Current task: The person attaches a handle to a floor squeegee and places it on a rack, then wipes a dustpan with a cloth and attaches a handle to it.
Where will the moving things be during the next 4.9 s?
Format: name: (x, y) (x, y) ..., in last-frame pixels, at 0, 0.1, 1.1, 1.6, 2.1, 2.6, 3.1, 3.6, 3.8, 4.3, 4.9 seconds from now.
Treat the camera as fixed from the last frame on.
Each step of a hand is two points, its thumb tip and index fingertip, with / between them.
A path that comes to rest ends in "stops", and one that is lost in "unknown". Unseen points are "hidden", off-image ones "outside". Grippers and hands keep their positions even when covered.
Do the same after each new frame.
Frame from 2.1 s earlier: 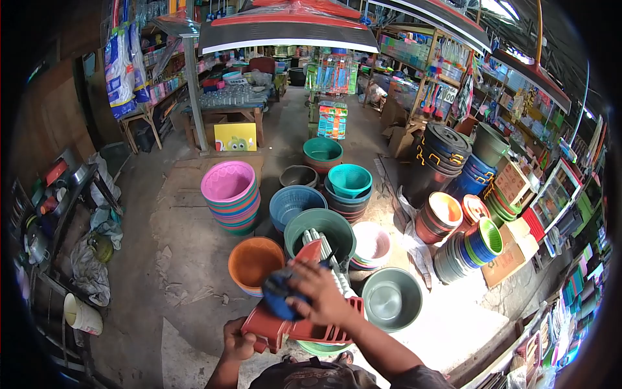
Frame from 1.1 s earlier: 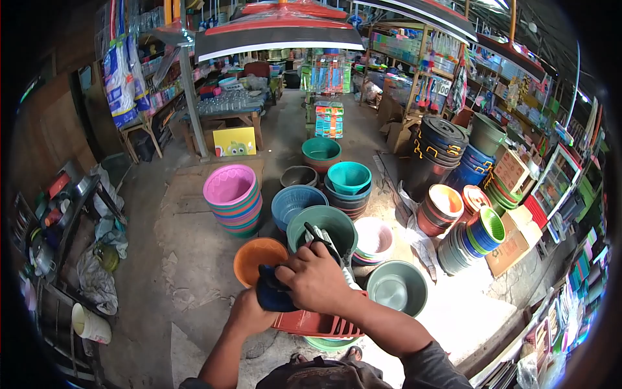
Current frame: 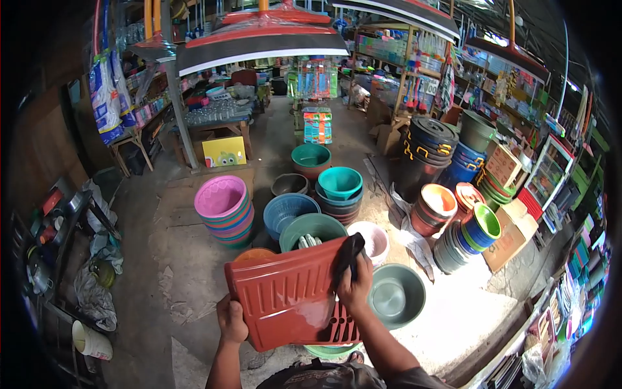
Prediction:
red dustpan: (289, 295) (289, 300) (282, 265) (259, 262) (278, 274) (305, 304) (301, 319) (287, 310) (308, 283) (273, 301) (302, 295)
dark blue cloth: (347, 258) (335, 258) (314, 264) (287, 281) (338, 287) (357, 259) (302, 300) (313, 287) (274, 307) (347, 295) (360, 269)
left hand: (235, 304)/(251, 292) (246, 302)/(258, 292) (231, 280)/(247, 265) (204, 283)/(222, 265) (224, 285)/(224, 278) (281, 305)/(277, 293) (290, 315)/(288, 314) (269, 318)/(269, 318) (264, 320)/(265, 318) (284, 347)/(290, 339) (271, 307)/(258, 285)
right hand: (339, 268)/(352, 252) (328, 271)/(339, 254) (323, 284)/(326, 261) (309, 300)/(305, 277) (333, 284)/(330, 272) (349, 277)/(353, 262) (313, 300)/(319, 284) (313, 296)/(313, 282) (283, 317)/(286, 296) (354, 282)/(345, 281) (349, 286)/(353, 279)

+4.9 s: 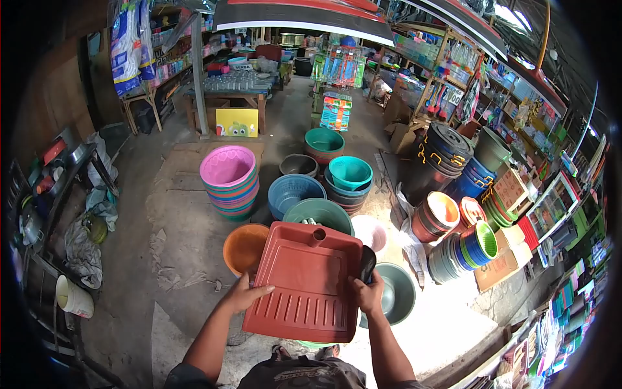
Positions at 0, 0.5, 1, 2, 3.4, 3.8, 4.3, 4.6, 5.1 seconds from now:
red dustpan: (305, 282) (313, 286) (322, 296) (301, 255) (236, 268) (249, 293) (255, 296) (253, 282) (245, 252)
dark blue cloth: (367, 265) (351, 301) (315, 274) (283, 305) (344, 299) (316, 322) (299, 318) (299, 305) (302, 306)
left hand: (271, 290)/(260, 265) (279, 298)/(278, 283) (291, 308)/(285, 286) (268, 280)/(266, 268) (207, 287)/(208, 279) (229, 305)/(218, 291) (243, 314)/(224, 297) (242, 292)/(223, 276) (224, 246)/(219, 240)
right hand: (353, 280)/(358, 273) (348, 307)/(360, 299) (302, 290)/(313, 266) (290, 319)/(287, 295) (351, 291)/(347, 290) (313, 318)/(317, 316) (306, 320)/(309, 319) (301, 294)/(302, 291) (316, 259)/(321, 260)

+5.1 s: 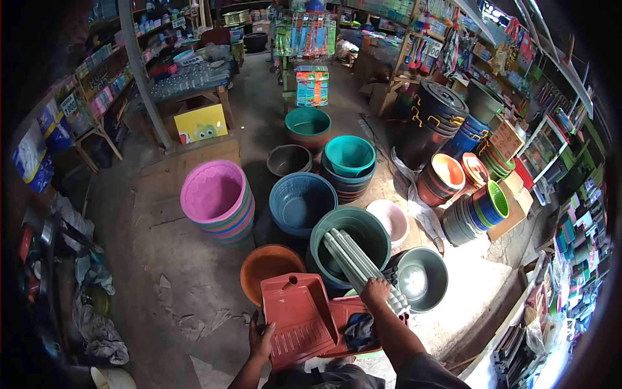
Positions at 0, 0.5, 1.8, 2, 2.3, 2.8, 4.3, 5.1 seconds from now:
red dustpan: (297, 319) (284, 306) (304, 329) (306, 327) (305, 331) (322, 332) (315, 323) (282, 323)
grey plastic handle: (367, 270) (364, 253) (441, 311) (444, 310) (437, 318) (450, 343) (446, 297) (350, 233)
left hand: (273, 325)/(257, 312) (254, 314)/(255, 300) (285, 320)/(272, 296) (285, 321)/(274, 296) (284, 326)/(272, 301) (302, 330)/(304, 300) (296, 314)/(297, 288) (253, 334)/(250, 313)
right hand: (368, 287)/(370, 284) (398, 299)/(402, 284) (444, 321)/(451, 297) (445, 321)/(453, 303) (434, 325)/(447, 311) (440, 356)/(457, 329) (324, 313)/(326, 301) (315, 344)/(320, 332)

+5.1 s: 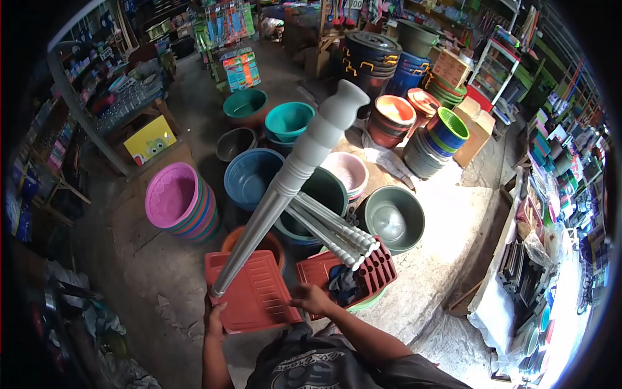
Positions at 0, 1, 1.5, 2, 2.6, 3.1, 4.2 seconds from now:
red dustpan: (251, 290) (255, 268) (325, 230) (353, 236) (338, 237) (290, 231) (213, 221)
dark blue cloth: (343, 284) (302, 314) (347, 265) (384, 267) (449, 289) (419, 283) (429, 266)
grey plastic handle: (287, 185) (384, 249) (443, 298) (460, 304) (448, 285) (414, 274) (335, 248)
left hand: (226, 307)/(220, 289) (256, 300)/(232, 280) (329, 283)/(308, 242) (355, 280)/(345, 236) (339, 259)/(345, 235) (357, 262)/(359, 253) (281, 239)/(271, 232)
right hand: (289, 304)/(293, 291) (328, 343)/(329, 314) (354, 288)/(364, 260) (389, 281)/(401, 263) (438, 296)/(454, 283) (414, 288)/(432, 271) (430, 269)/(440, 265)

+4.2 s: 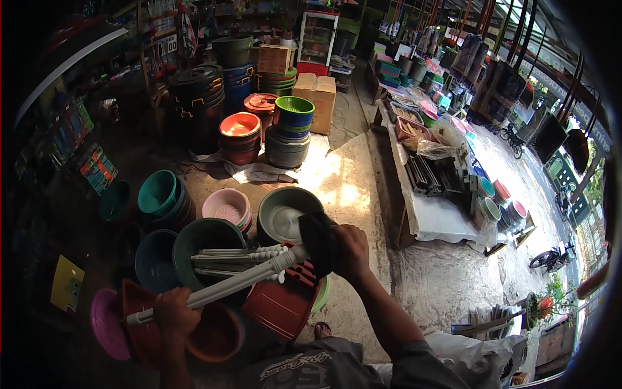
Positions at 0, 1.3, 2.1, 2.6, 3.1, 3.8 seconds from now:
red dustpan: (144, 323) (210, 322) (428, 286) (477, 278) (468, 266) (473, 214)
dark blue cloth: (318, 242) (286, 314) hidden hidden hidden hidden
grey plastic handle: (243, 280) (225, 167) (422, 163) (480, 204) (478, 215) (484, 203)
left hand: (199, 302)/(188, 302) (197, 283)/(187, 287) (434, 236)/(420, 242) (485, 249)/(477, 251) (471, 252)/(468, 245) (470, 216)/(469, 210)
right hand: (328, 241)/(334, 231) (228, 352)/(222, 330) (364, 310)/(370, 292) (437, 296)/(442, 286) (451, 281)/(455, 274) (477, 203)/(478, 202)

